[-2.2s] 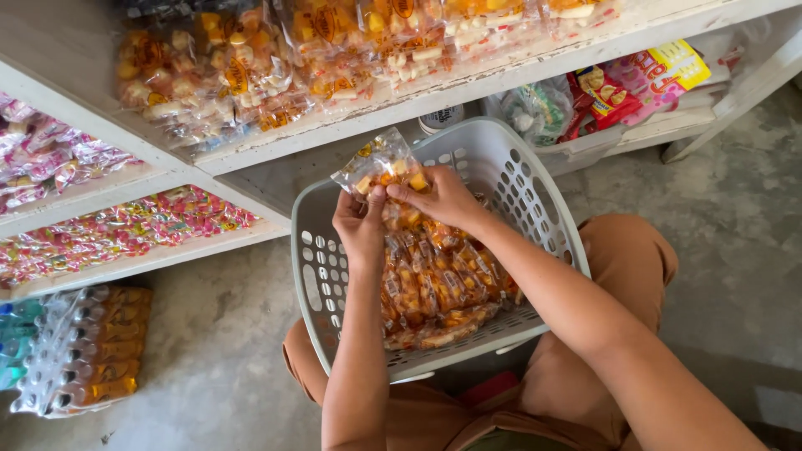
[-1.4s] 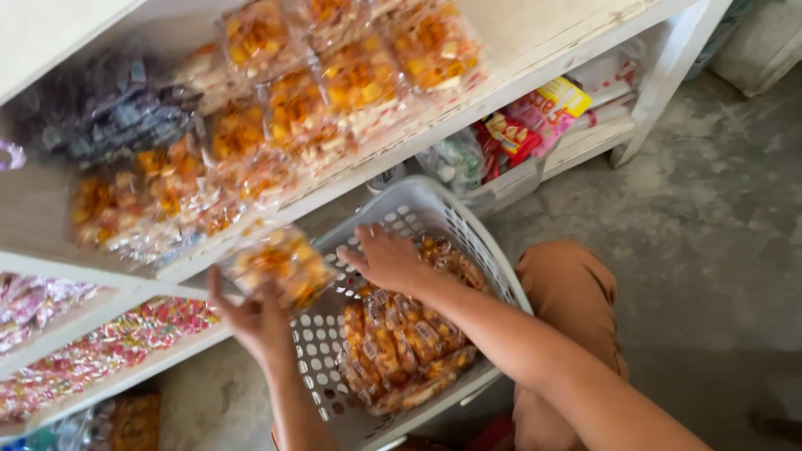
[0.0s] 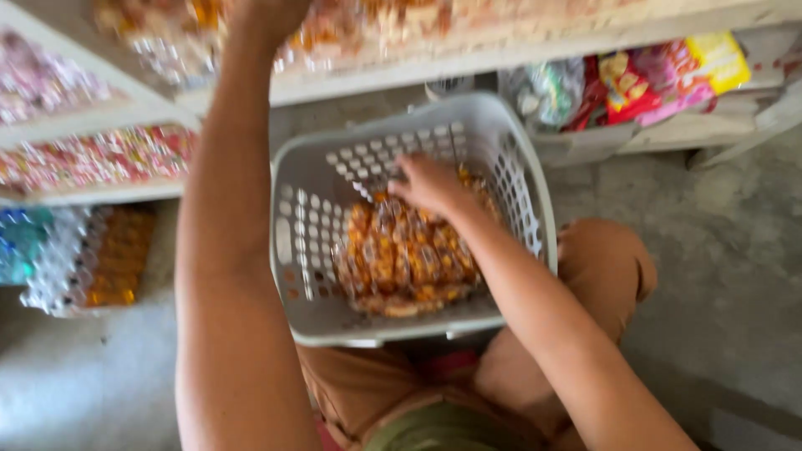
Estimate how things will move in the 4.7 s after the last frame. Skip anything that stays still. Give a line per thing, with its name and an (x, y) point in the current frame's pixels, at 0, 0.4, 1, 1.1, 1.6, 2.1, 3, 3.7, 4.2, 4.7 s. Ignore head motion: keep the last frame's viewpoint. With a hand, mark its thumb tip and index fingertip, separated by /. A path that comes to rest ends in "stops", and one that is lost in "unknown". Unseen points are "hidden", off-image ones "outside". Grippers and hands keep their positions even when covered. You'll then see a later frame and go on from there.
clear packet of orange snacks: hidden hidden (398, 163) (378, 154) (370, 181) (391, 182) (358, 103) (338, 113) (359, 183) (370, 198)
left hand: (322, 5)/(320, 7) (416, 186)/(412, 183) (407, 184)/(402, 189) (403, 183)/(395, 184) (352, 154)/(347, 164) (357, 153)/(364, 168) (387, 158)/(383, 158) (365, 162)/(352, 161) (366, 164)/(352, 164) (365, 168)/(369, 190)
right hand: (391, 185)/(398, 167) (445, 96)/(428, 112) (392, 126)/(415, 138) (384, 134)/(404, 138) (366, 138)/(376, 145) (392, 119)/(400, 134) (383, 120)/(397, 123) (397, 116)/(387, 126) (364, 152)/(348, 153) (348, 152)/(354, 165)

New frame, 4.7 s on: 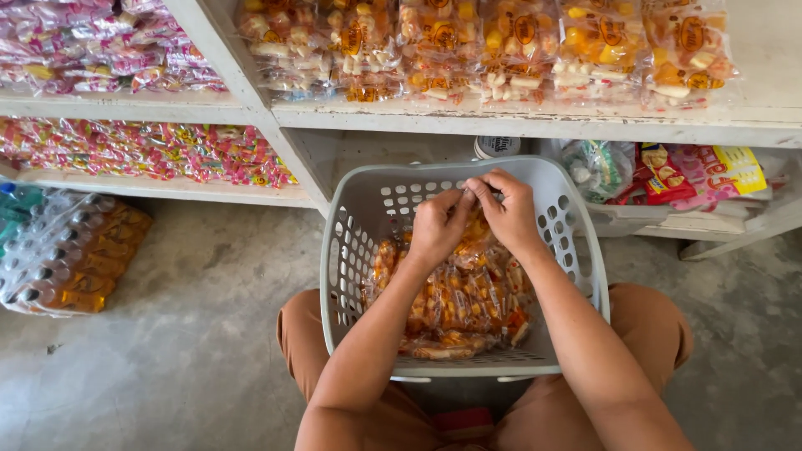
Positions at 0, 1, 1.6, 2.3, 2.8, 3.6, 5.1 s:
clear packet of orange snacks: (472, 223) (437, 209) (436, 208) (461, 169) (547, 27) (544, 29) hidden
left hand: (472, 196)/(467, 216) (430, 171)/(422, 193) (397, 170)/(412, 185) (467, 188)/(444, 175) (515, 1)/outside (562, 8)/(550, 12) (461, 189)/(455, 177)
right hand: (466, 179)/(467, 192) (456, 197)/(456, 193) (446, 197)/(452, 178) (476, 172)/(478, 178) (477, 185)/(486, 162) (489, 181)/(492, 175) (463, 182)/(473, 174)

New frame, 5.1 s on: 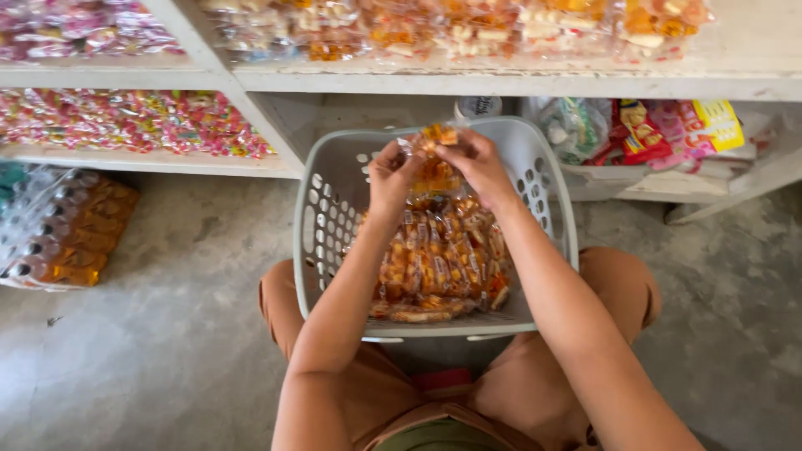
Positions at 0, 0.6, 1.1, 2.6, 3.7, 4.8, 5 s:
clear packet of orange snacks: (434, 160) (450, 159) (423, 178) (428, 183) (415, 167) (437, 192) (440, 196)
left hand: (428, 153)/(421, 141) (345, 129)/(350, 125) (414, 149)/(417, 149) (415, 157)/(418, 181) (384, 136)/(421, 158) (428, 155)/(424, 182) (428, 160)/(436, 181)
right hand: (430, 146)/(442, 137) (476, 120)/(482, 123) (441, 135)/(447, 147) (443, 137)/(440, 138) (423, 159)/(417, 172) (436, 139)/(433, 157) (445, 134)/(441, 161)

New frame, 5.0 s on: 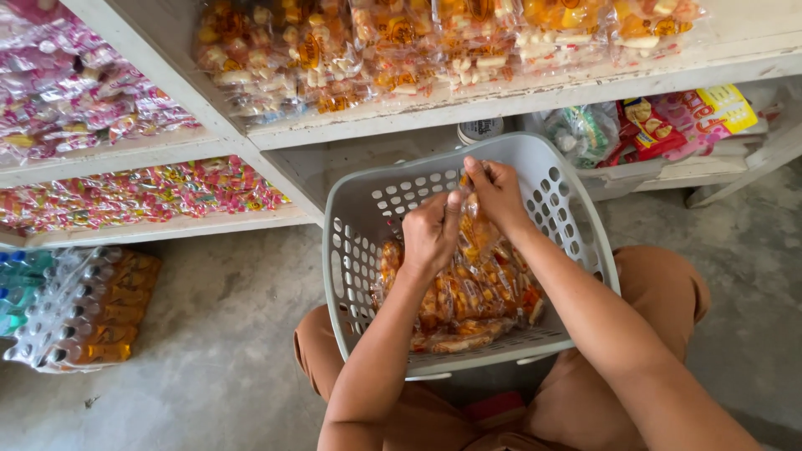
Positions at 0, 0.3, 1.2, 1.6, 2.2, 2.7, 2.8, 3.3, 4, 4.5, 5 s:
clear packet of orange snacks: (474, 220) (478, 229) (459, 191) (469, 183) outside outside outside outside stops
left hand: (460, 191)/(468, 208) (471, 210)/(458, 230) (462, 188)/(415, 157) (472, 189)/(450, 172) outside outside outside (572, 118)/(573, 114) (502, 283)/(503, 259) (480, 274)/(473, 273) (483, 250)/(482, 243)
right hand: (466, 161)/(466, 186) (443, 190)/(452, 203) (458, 187)/(461, 184) (482, 157)/(488, 169) (468, 179)/(466, 164) (466, 185)/(468, 175) (466, 184)/(465, 175) (472, 178)/(477, 187) (486, 189)/(488, 184) (485, 191)/(486, 180) (473, 187)/(479, 189)

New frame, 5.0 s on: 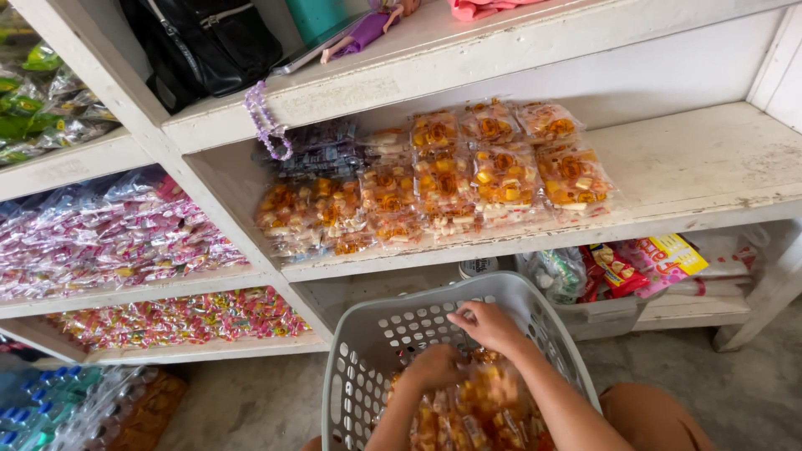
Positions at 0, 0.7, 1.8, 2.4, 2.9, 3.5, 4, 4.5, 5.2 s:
clear packet of orange snacks: (482, 380) (440, 359) (415, 339) (425, 343) (415, 331) (433, 334) (430, 342) (405, 342) (421, 346)
left hand: (462, 376)/(464, 369) (417, 341)/(414, 318) (397, 308)/(397, 312) (405, 309)/(407, 307) (386, 317)/(400, 325) (416, 305)/(415, 321) (413, 308)/(413, 314) (396, 313)/(393, 316) (394, 307)/(401, 315)
right hand: (450, 317)/(458, 319) (425, 345)/(427, 322) (417, 319)/(418, 323) (414, 317)/(418, 328) (429, 291)/(403, 344) (418, 309)/(422, 308) (414, 319)/(417, 310) (413, 329)/(414, 328) (427, 308)/(429, 306)

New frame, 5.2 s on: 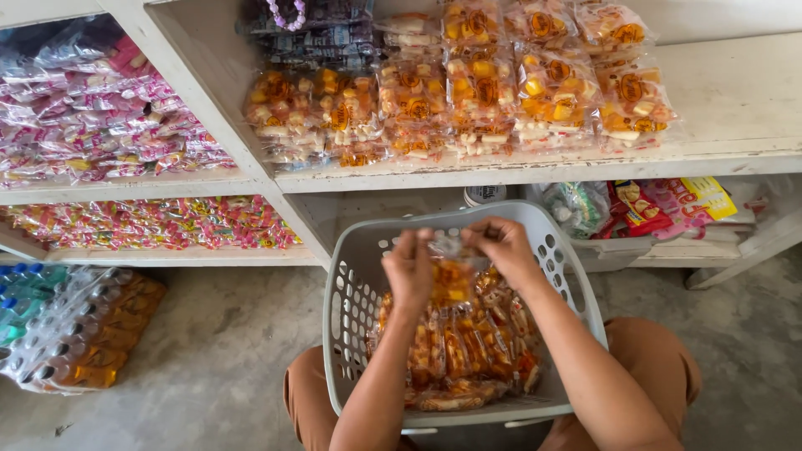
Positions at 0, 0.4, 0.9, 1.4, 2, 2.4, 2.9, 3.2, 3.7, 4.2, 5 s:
clear packet of orange snacks: (449, 273) (431, 260) (455, 230) (432, 103) (423, 16) (422, 22) hidden hidden hidden hidden hidden
left hand: (427, 230)/(434, 239) (395, 224)/(402, 231) (457, 246)/(444, 251) (410, 87)/(410, 60) outside outside (390, 284)/(382, 279) (412, 309)/(403, 291) (407, 274)/(404, 271) (423, 306)/(417, 302) (433, 241)/(430, 237)
right hand: (462, 233)/(463, 231) (428, 282)/(444, 283) (458, 231)/(472, 236) (446, 266)/(446, 246) (454, 274)/(451, 253) (458, 254)/(456, 241) (455, 239)/(462, 241) (457, 239)/(462, 238) (455, 244)/(455, 243) (453, 249)/(452, 246) (437, 240)/(443, 246)

